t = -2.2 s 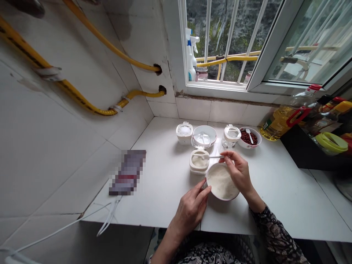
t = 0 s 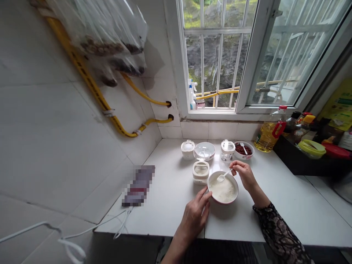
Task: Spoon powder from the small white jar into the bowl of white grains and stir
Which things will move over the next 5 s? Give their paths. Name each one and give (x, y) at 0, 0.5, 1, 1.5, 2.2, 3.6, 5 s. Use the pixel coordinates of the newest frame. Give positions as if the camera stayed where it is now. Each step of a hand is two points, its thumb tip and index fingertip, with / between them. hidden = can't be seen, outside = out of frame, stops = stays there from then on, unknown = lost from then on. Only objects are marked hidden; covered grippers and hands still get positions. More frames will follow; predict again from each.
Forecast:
small white plastic spoon: (225, 175) (215, 165) (211, 166) (222, 176) (217, 183) (219, 180) (218, 167)
right hand: (232, 166)/(230, 168) (222, 161)/(220, 162) (218, 163)/(215, 165) (226, 168)/(224, 173) (223, 175)/(220, 180) (225, 171)/(223, 174) (225, 164)/(221, 166)

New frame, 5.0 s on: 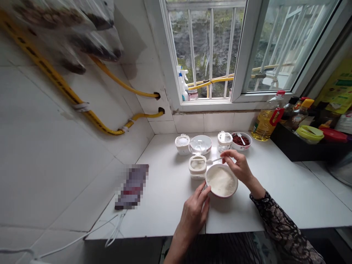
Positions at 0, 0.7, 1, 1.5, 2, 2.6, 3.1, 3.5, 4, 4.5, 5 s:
small white plastic spoon: (216, 160) (215, 171) (216, 175) (218, 171) (218, 164) (208, 162) (216, 176) (218, 172) (218, 166) (206, 163) (218, 171)
right hand: (224, 156)/(219, 158) (220, 166)/(215, 171) (219, 168)/(215, 173) (225, 163)/(222, 164) (224, 158)/(222, 158) (218, 158)/(213, 161) (219, 169)/(216, 175) (225, 162)/(223, 164) (226, 159)/(223, 160) (214, 162)/(210, 165) (223, 165)/(219, 169)

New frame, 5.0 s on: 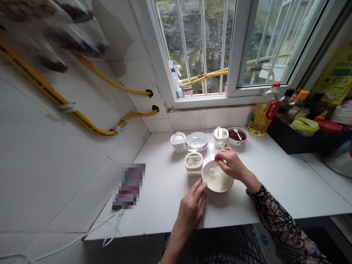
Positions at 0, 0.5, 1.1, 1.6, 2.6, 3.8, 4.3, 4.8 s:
small white plastic spoon: (215, 166) (214, 170) (216, 168) (205, 155) (213, 174) (218, 163) (201, 155) (214, 160)
right hand: (219, 161)/(215, 165) (221, 160)/(217, 165) (222, 158)/(219, 161) (214, 152)/(212, 153) (218, 164)/(215, 169) (225, 155)/(222, 156) (210, 155)/(206, 156) (222, 152)/(218, 155)

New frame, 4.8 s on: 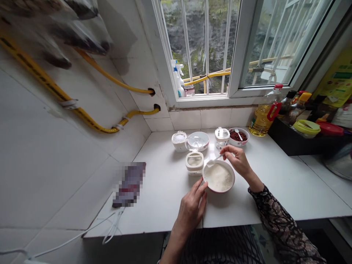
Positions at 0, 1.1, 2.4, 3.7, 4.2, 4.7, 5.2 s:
small white plastic spoon: (215, 160) (219, 169) (202, 157) (219, 167) (214, 160) (202, 156) (215, 166)
right hand: (224, 153)/(219, 156) (224, 160)/(220, 164) (211, 156)/(207, 157) (224, 158)/(222, 160) (222, 153)/(220, 154) (210, 155)/(207, 158) (220, 160)/(216, 164)

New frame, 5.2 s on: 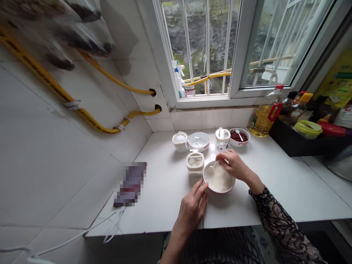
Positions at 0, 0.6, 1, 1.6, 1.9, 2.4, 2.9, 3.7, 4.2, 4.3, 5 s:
small white plastic spoon: (215, 166) (217, 171) (219, 168) (218, 160) (212, 155) (204, 156) (215, 175) (218, 170) (217, 164) (216, 162) (213, 159)
right hand: (220, 160)/(217, 164) (223, 161)/(220, 165) (224, 159)/(222, 161) (225, 154)/(223, 155) (219, 151)/(218, 152) (215, 154)/(210, 156) (219, 167)/(216, 172) (223, 160)/(221, 163) (225, 156)/(222, 158) (224, 155)/(222, 156) (222, 153)/(217, 156)

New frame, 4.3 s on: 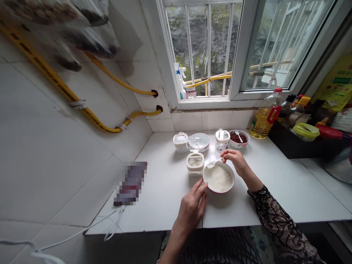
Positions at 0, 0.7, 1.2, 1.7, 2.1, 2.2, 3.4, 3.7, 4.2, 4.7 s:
small white plastic spoon: (216, 162) (213, 159) (215, 174) (218, 168) (216, 164) (215, 162) (214, 175) (218, 170) (221, 167) (221, 164)
right hand: (224, 156)/(221, 156) (221, 154)/(217, 156) (218, 166)/(216, 171) (224, 158)/(221, 161) (224, 157)/(221, 158) (223, 156)/(221, 157) (218, 167)/(215, 174) (223, 161)/(219, 165) (226, 157)/(224, 161) (227, 156)/(224, 158)

